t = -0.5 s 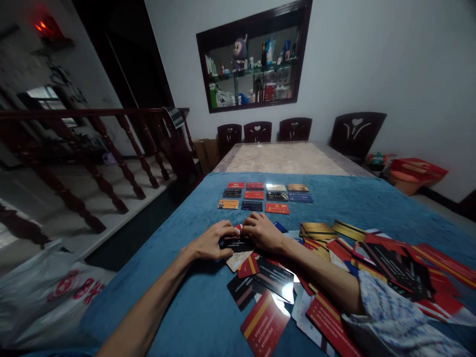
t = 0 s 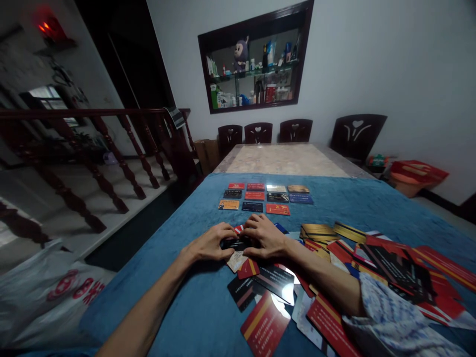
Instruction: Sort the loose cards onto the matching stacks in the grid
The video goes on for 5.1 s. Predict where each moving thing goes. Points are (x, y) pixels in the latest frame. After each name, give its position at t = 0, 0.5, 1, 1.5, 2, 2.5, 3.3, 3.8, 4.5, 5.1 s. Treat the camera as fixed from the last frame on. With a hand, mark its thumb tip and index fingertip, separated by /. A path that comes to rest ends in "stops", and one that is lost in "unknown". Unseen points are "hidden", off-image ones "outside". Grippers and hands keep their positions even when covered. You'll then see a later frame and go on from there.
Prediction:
black card with white text and stripe: (234, 243) (234, 239) (238, 230) (237, 224) (240, 221) (238, 219) (238, 224) (238, 222) (238, 221) (236, 215)
left hand: (232, 250)/(240, 243) (230, 241)/(239, 242) (227, 232)/(237, 233) (227, 225)/(233, 225) (232, 226)/(236, 223) (229, 223)/(230, 217) (229, 229)/(237, 221) (225, 228)/(234, 219) (227, 230)/(235, 213) (225, 224)/(235, 210)
right hand: (242, 254)/(240, 238) (241, 239)/(243, 238) (245, 233)/(246, 234) (247, 228)/(247, 229) (247, 226)/(247, 230) (248, 219)/(243, 218) (247, 225)/(241, 220) (249, 226)/(240, 217) (250, 227)/(241, 211) (247, 223)/(242, 209)

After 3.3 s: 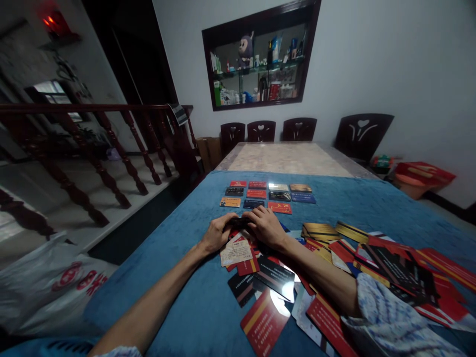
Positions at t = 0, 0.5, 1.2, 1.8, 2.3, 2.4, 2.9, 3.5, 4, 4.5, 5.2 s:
black card with white text and stripe: (239, 221) (239, 219) (239, 218) (238, 212) (235, 198) (236, 195) (234, 190) stops
left hand: (230, 226)/(239, 219) (227, 225)/(235, 216) (228, 227)/(236, 210) (226, 220)/(237, 208) (225, 207)/(234, 196) (224, 205)/(233, 195) (224, 196)/(231, 191) (226, 195)/(233, 193) (226, 197)/(233, 192) (223, 196)/(231, 189) (228, 216)/(232, 217)
right hand: (249, 223)/(242, 217) (250, 224)/(241, 214) (251, 225)/(243, 208) (249, 220)/(244, 207) (244, 207)/(243, 196) (243, 205)/(242, 194) (242, 197)/(242, 190) (242, 196)/(242, 192) (242, 196)/(241, 191) (241, 196)/(241, 188) (243, 210)/(242, 213)

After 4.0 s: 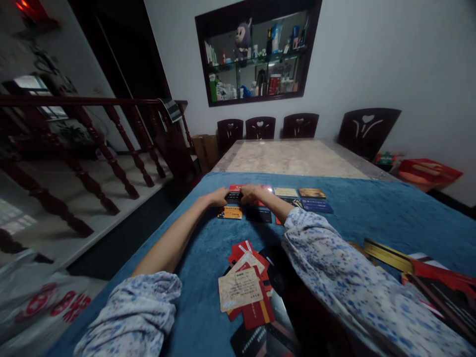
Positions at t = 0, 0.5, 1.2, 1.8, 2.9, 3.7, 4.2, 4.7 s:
beige printed card: (239, 290) (239, 290) (239, 290) (234, 289) (237, 267) (237, 251) (234, 248) (237, 245)
left hand: (224, 204)/(232, 198) (221, 204)/(230, 194) (228, 234)/(233, 235) (228, 253)/(231, 259) (230, 280)/(240, 267) (225, 256)/(233, 258) (217, 252)/(233, 246) (220, 250)/(230, 243)
right hand: (243, 204)/(242, 197) (243, 204)/(242, 194) (246, 225)/(245, 228) (250, 302)/(242, 284) (249, 278)/(244, 262) (252, 248)/(245, 247) (253, 246)/(245, 240) (255, 247)/(246, 236)

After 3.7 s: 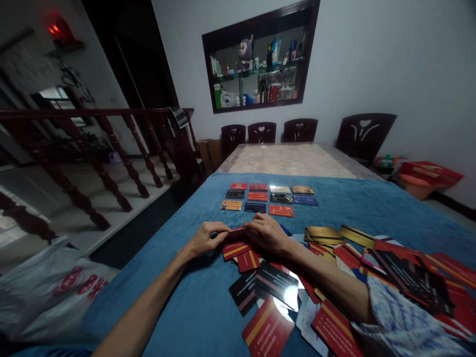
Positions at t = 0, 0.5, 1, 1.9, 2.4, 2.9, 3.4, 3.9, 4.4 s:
beige printed card: (236, 232) (234, 231) (236, 229) (237, 227) (236, 226) (237, 223) (246, 217) (266, 204) (280, 189)
left hand: (227, 234)/(233, 237) (220, 233)/(233, 228) (223, 231)/(231, 227) (224, 232)/(233, 222) (226, 230)/(232, 219) (228, 233)/(234, 215) (236, 225)/(244, 211) (253, 212)/(262, 204) (268, 196)/(272, 190)
right hand: (248, 230)/(243, 230) (250, 230)/(243, 225) (251, 231)/(244, 222) (251, 233)/(242, 221) (251, 231)/(242, 216) (250, 229)/(244, 214) (256, 221)/(252, 212) (277, 214)/(272, 203) (289, 198)/(285, 190)

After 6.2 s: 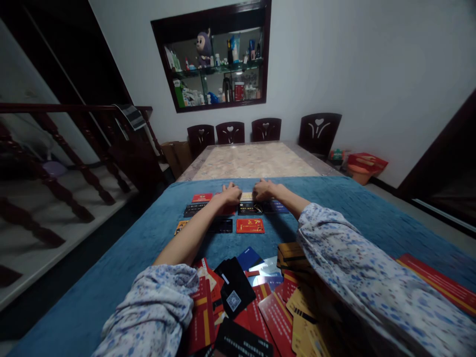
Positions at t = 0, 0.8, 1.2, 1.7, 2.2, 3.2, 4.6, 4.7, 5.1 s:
red card with gold stripe: (201, 291) (201, 291) (201, 291) (201, 291) (201, 291) (189, 293) (193, 268) (193, 265) (195, 261)
left hand: (236, 202)/(239, 203) (235, 199)/(241, 197) (224, 212)/(229, 215) (196, 243)/(206, 243) (178, 282)/(182, 284) (174, 311)/(181, 296) (178, 275)/(188, 272) (178, 274)/(189, 268) (177, 272)/(189, 257)
right hand: (257, 198)/(256, 198) (256, 197)/(252, 192) (252, 202)/(250, 204) (226, 232)/(225, 234) (202, 283)/(199, 273) (200, 316)/(202, 289) (209, 262)/(197, 258) (210, 261)/(197, 257) (214, 259)/(199, 253)

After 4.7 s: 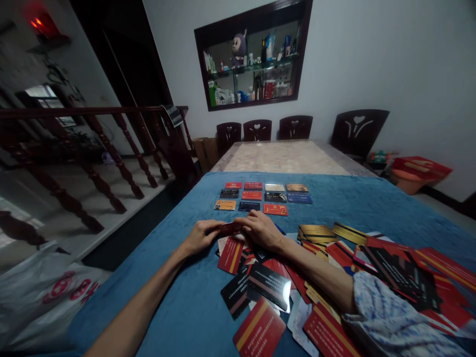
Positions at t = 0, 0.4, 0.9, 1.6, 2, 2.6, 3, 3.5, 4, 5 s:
red card with gold stripe: (230, 228) (231, 226) (232, 222) (235, 219) (235, 219) (240, 207) (248, 193) (253, 185) stops
left hand: (221, 230)/(228, 229) (219, 230)/(228, 221) (221, 227)/(229, 219) (226, 227)/(232, 209) (225, 225)/(232, 209) (229, 214)/(237, 201) (237, 200)/(243, 192) (244, 189)/(247, 186) stops
right hand: (243, 226)/(233, 223) (246, 227)/(234, 221) (242, 227)/(234, 216) (245, 224)/(239, 209) (244, 226)/(241, 209) (252, 215)/(248, 202) (258, 200)/(256, 191) (261, 189)/(261, 184) stops

